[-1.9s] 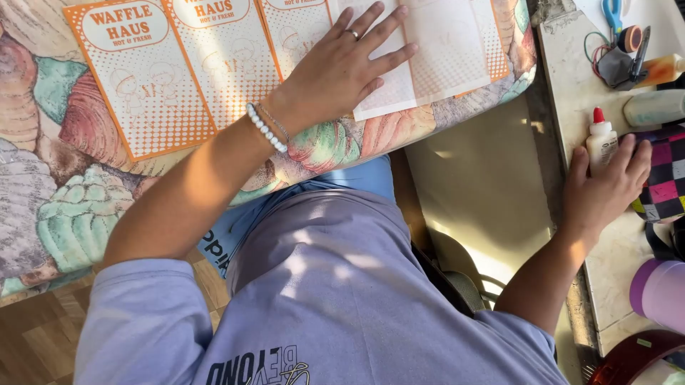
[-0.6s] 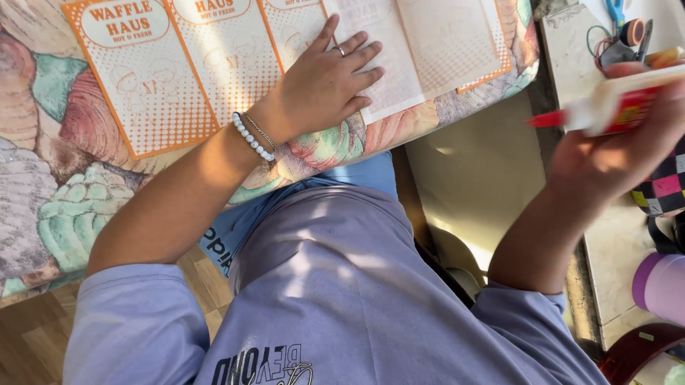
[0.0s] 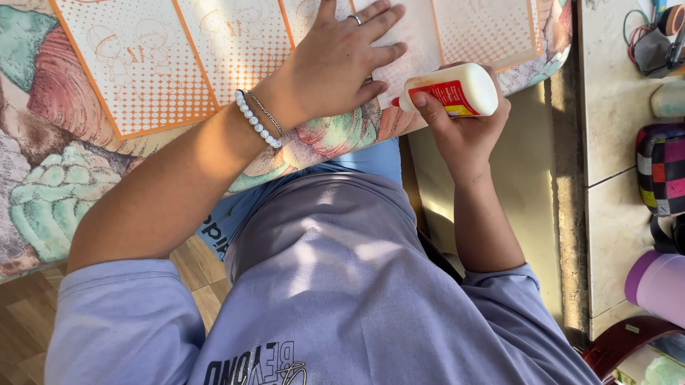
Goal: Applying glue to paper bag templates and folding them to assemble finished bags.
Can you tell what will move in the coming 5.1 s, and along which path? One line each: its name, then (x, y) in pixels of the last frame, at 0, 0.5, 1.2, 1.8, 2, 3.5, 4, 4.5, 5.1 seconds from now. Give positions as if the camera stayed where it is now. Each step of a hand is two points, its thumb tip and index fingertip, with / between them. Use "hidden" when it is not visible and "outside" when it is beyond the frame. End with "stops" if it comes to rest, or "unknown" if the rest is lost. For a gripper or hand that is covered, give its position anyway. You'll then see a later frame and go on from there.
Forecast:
white glue bottle with red cap: (449, 92) (545, 73) (490, 77) (483, 86) (452, 90) (568, 75) (595, 93) (440, 95) (433, 102)
Waffle Haus paper bag template: (439, 30) (446, 23) (440, 27) (438, 35) (439, 38) (439, 44) (423, 45) (401, 47) (384, 45)
left hand: (387, 87)/(403, 49) (387, 96)/(435, 49) (377, 91)/(431, 53) (378, 90)/(435, 47) (381, 93)/(434, 46) (396, 104)/(425, 34) (402, 74)/(399, 27) (358, 102)/(359, 62) (343, 107)/(343, 68)
right hand: (416, 90)/(443, 81) (540, 59)/(535, 62) (470, 62)/(482, 71) (465, 72)/(493, 72) (435, 77)/(452, 82) (559, 62)/(578, 64) (596, 81)/(604, 83) (416, 88)/(428, 89) (410, 98)/(454, 92)

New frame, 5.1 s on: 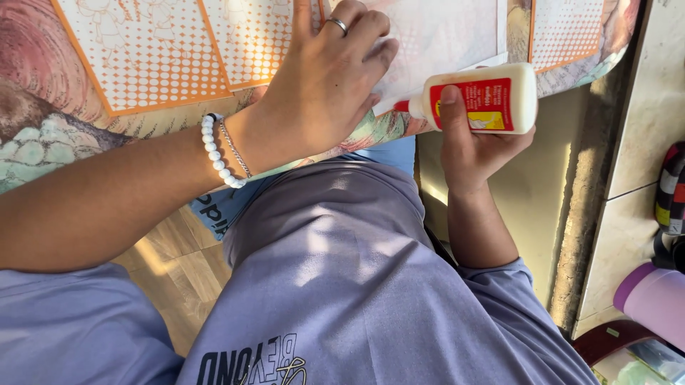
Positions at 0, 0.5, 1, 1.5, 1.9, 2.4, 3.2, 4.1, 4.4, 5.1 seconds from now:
white glue bottle with red cap: (475, 101) (502, 96) (531, 87) (527, 86) (517, 80) (562, 69) outside (571, 128) (583, 128) (657, 139)
Waffle Haus paper bag template: (433, 27) (434, 28) (441, 38) (444, 38) (442, 38) (444, 38) (440, 34) hidden hidden (456, 42)
left hand: (372, 96)/(380, 50) (373, 93)/(379, 48) (376, 98)/(387, 44) (376, 99)/(385, 47) (375, 99)/(385, 48) (377, 97)/(388, 46) (401, 3)/(343, 19) unknown
right hand: (449, 92)/(502, 92) (478, 79)/(506, 88) (505, 69)/(532, 77) (506, 66)/(528, 78) (505, 69)/(545, 71) (551, 53)/(600, 57) outside (551, 129)/(594, 121) (572, 130)/(619, 118) (668, 150)/(676, 151)

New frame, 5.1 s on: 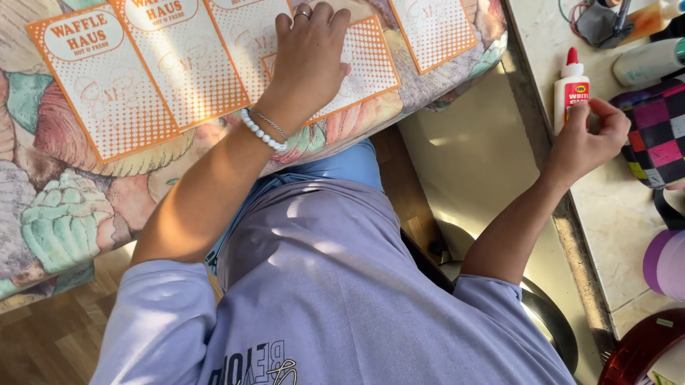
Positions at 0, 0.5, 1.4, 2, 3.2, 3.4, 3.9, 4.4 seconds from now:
Waffle Haus paper bag template: (351, 66) (369, 68) (266, 132) (224, 167) (254, 142) (255, 138) stops
left hand: (346, 64)/(344, 24) (362, 65)/(354, 54) (246, 117)/(236, 111) (222, 134)/(216, 135) (190, 132)/(189, 125) (183, 133)/(185, 127) stops
right hand: (588, 105)/(595, 103) (465, 75)/(550, 28) (311, 108)/(383, 20) (270, 118)/(275, 75) (340, 108)/(378, 16) (345, 84)/(388, 18) (354, 80)/(399, 20) (350, 79)/(390, 27)

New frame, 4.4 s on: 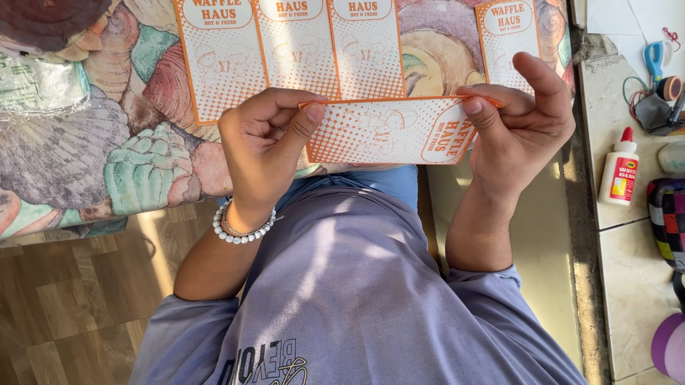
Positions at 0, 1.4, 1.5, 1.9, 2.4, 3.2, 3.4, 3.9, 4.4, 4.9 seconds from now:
white glue bottle with red cap: (620, 172) (620, 172) (620, 172) (620, 172) (620, 172) (620, 172) (620, 172) (620, 172) (621, 171) outside
Waffle Haus paper bag template: (392, 130) (378, 145) (379, 147) (497, 110) (518, 58) (521, 63) stops
Waffle Haus paper bag template: (367, 45) (367, 45) (367, 45) (367, 45) (368, 45) (398, 30) (421, 51) (421, 45) (428, 44) (424, 49)
left hand: (320, 105)/(321, 103) (358, 173)/(357, 140) (369, 174)/(362, 139) (390, 165)/(388, 131) (362, 97)/(373, 106) (419, 76)/(459, 58) (409, 77)/(434, 28) (387, 93)/(418, 64) (413, 97)/(438, 69) (383, 99)/(399, 66)
right hand: (468, 97)/(522, 62) (473, 140)/(465, 136) (457, 171)/(450, 172) (511, 127)/(541, 90) (548, 50)/(569, 45) (430, 82)/(433, 88) (432, 84)/(439, 81) (546, 117)/(581, 101) (587, 192)/(641, 172) outside

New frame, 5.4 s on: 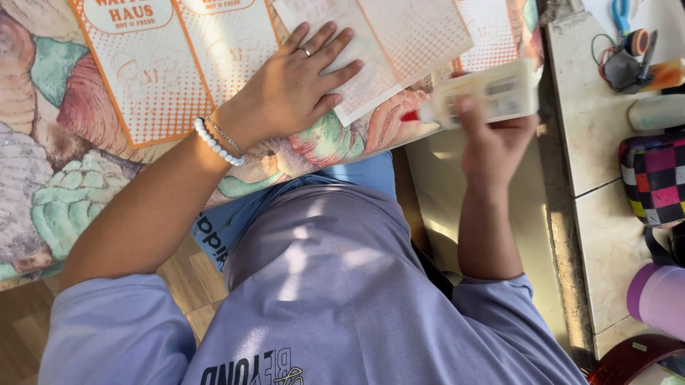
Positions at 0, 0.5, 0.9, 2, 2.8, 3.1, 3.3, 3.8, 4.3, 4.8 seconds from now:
white glue bottle with red cap: (482, 96) (396, 106) (395, 98) (406, 106) (456, 76) (431, 93) (464, 73) (544, 82) (501, 119) (447, 100)
Waffle Haus paper bag template: (375, 41) (379, 44) (380, 48) (380, 44) (381, 48) (384, 50) (383, 48) (374, 44) (360, 16) (348, 24)
left hand: (340, 97)/(360, 64) (342, 113)/(359, 62) (343, 113)/(363, 56) (338, 116)/(380, 53) (338, 119)/(381, 50) (339, 118)/(381, 51) (337, 118)/(383, 46) (330, 48)/(353, 11) (357, 74)/(341, 32) (337, 91)/(338, 47)
right hand: (462, 96)/(472, 84) (370, 98)/(401, 101) (358, 107)/(402, 79) (386, 106)/(433, 102) (432, 68)/(456, 69) (411, 83)/(436, 86) (443, 64)/(459, 66) (532, 75)/(554, 68) (486, 109)/(494, 111) (428, 92)/(434, 89)

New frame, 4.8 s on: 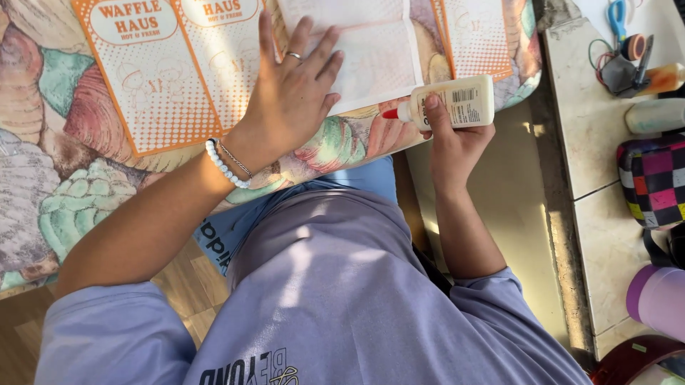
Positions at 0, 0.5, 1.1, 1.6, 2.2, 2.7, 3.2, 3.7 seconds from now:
white glue bottle with red cap: (449, 105) (391, 99) (405, 89) (406, 86) (429, 78) (423, 79) (434, 75) (466, 69)
Waffle Haus paper bag template: (351, 30) (352, 30) (352, 28) (353, 30) (352, 30) (356, 34) (360, 39) (362, 42)
left hand: (340, 95)/(341, 52) (322, 107)/(333, 64) (318, 109)/(330, 65) (321, 109)/(331, 64) (321, 108)/(326, 65) stops
right hand: (431, 97)/(436, 94) (374, 91)/(386, 89) (393, 79)/(402, 84) (397, 77)/(412, 77) (425, 65)/(438, 72) (417, 69)/(432, 73) (431, 65)/(449, 64) (463, 57)/(486, 53)

